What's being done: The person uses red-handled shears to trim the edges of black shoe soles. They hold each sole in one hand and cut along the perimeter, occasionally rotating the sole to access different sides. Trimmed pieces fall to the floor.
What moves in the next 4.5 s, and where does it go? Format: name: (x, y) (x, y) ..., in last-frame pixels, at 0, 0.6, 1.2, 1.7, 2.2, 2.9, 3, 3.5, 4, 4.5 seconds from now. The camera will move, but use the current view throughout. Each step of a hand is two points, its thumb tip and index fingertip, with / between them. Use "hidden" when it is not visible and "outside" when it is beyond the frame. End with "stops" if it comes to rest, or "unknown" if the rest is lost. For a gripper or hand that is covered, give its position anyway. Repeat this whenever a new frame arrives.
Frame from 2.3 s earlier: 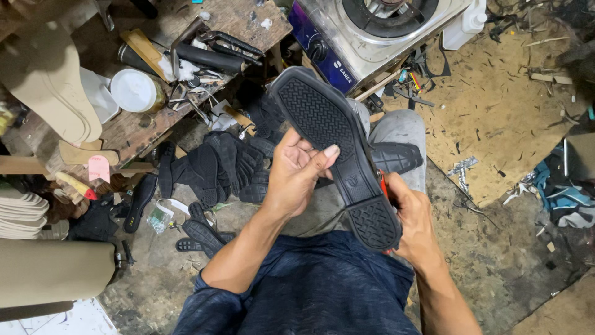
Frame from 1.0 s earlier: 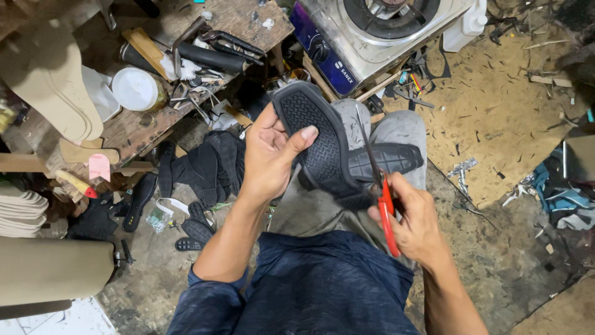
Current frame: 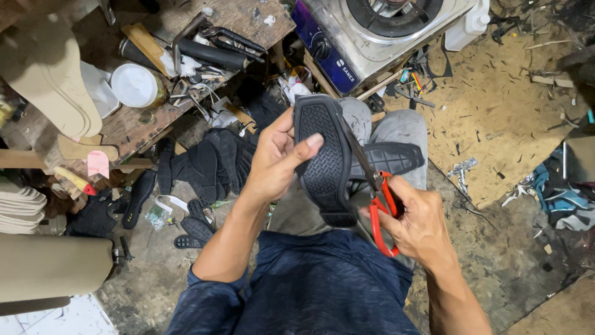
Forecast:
black rubber shoe sole: (324, 160) (328, 165) (324, 162) (316, 167) (306, 174) (309, 161) (310, 160) (315, 161) (316, 157) (324, 149)
red-handled shears: (376, 184) (379, 183) (380, 186) (390, 176) (385, 180) (406, 171) (402, 174) (389, 169) (390, 174) (372, 179)
left hand: (318, 141)/(322, 110) (322, 142)/(329, 119) (321, 143)/(327, 117) (321, 157)/(329, 129) (313, 165)/(328, 139) (314, 152)/(324, 129) (313, 151)/(322, 127) (313, 137)/(316, 111) (312, 132)/(317, 107) (313, 126)/(309, 101)
right hand: (362, 209)/(385, 198) (363, 206)/(385, 192) (368, 208)/(385, 194) (379, 207)/(404, 181) (379, 211)/(405, 179) (391, 199)/(418, 182) (393, 204)/(419, 184) (375, 195)/(397, 175) (376, 196)/(387, 184) (361, 198)/(383, 191)

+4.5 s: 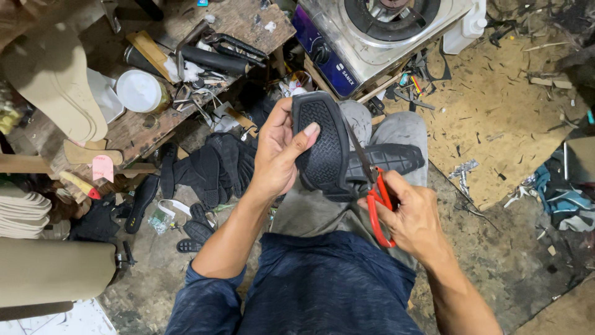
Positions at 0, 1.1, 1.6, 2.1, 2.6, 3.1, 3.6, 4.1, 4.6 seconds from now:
black rubber shoe sole: (324, 151) (285, 111) (285, 110) (282, 104) (293, 110) (295, 112) (292, 105) stops
red-handled shears: (373, 181) (369, 168) (367, 170) (369, 174) (378, 175) (369, 180) (378, 178) (365, 181) (368, 182)
left hand: (314, 129)/(309, 105) (324, 129)/(309, 105) (320, 132)/(305, 108) (318, 132)/(306, 104) (312, 134)/(300, 99) (304, 133)/(302, 108) (296, 116)/(290, 85) (314, 132)/(286, 89) (319, 140)/(295, 93)
right hand: (362, 199)/(384, 192) (352, 193)/(380, 169) (351, 196)/(379, 173) (352, 199)/(381, 183) (364, 198)/(385, 190) (362, 200)/(383, 196) (367, 198)/(382, 193) (351, 203)/(379, 188) (355, 204)/(377, 190)

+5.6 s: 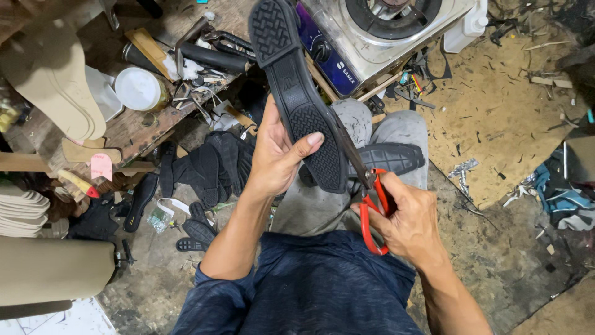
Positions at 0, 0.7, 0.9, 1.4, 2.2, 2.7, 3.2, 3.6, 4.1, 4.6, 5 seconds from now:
black rubber shoe sole: (297, 98) (305, 103) (307, 102) (278, 96) (280, 96) (289, 96) (302, 103) (312, 112) (320, 135) (336, 155) (318, 139)
red-handled shears: (367, 182) (372, 184) (372, 182) (362, 189) (361, 194) (373, 188) (370, 187) (373, 187) (368, 179) (368, 163) (376, 172)
left hand: (321, 138)/(295, 82) (325, 147)/(307, 87) (324, 146)/(310, 91) (295, 115)/(272, 76) (295, 110)/(275, 72) (292, 111)/(292, 81) (306, 122)/(297, 70) (323, 120)/(310, 95) (315, 124)/(310, 101) (331, 148)/(331, 127) (315, 142)/(319, 116)
right hand: (353, 206)/(378, 194) (359, 204)/(378, 195) (365, 203)/(379, 190) (349, 212)/(373, 188) (348, 216)/(369, 202) (362, 207)/(374, 198) (360, 207)/(373, 199) (362, 206)/(375, 199) (354, 200)/(377, 177) (351, 188)/(385, 169) (364, 199)/(391, 184)

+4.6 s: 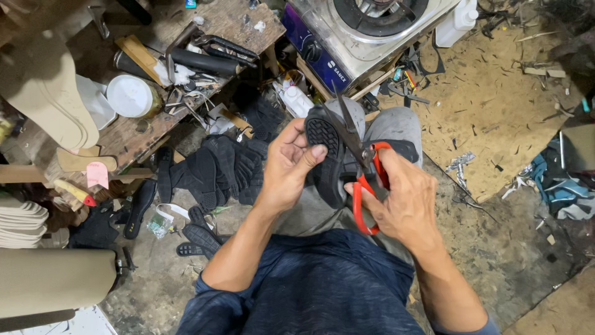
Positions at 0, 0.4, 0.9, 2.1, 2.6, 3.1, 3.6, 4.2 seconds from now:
black rubber shoe sole: (329, 154) (310, 139) (312, 145) (320, 115) (302, 107) (301, 110) (292, 87) (298, 80)
red-handled shears: (362, 160) (370, 170) (379, 168) (393, 161) (370, 164) (367, 160) (371, 169) (377, 175)
left hand: (324, 147)/(323, 126) (308, 141)/(310, 115) (306, 146)/(313, 120) (316, 123)/(318, 101) (313, 127)/(303, 105) (319, 131)/(314, 109) (312, 122)/(300, 84) (316, 122)/(294, 63)
right hand: (346, 186)/(378, 166) (359, 197)/(385, 181) (367, 197)/(394, 174) (381, 182)/(387, 174) (351, 189)/(383, 160) (349, 187)/(385, 163) (353, 194)/(386, 180) (364, 199)/(389, 183)

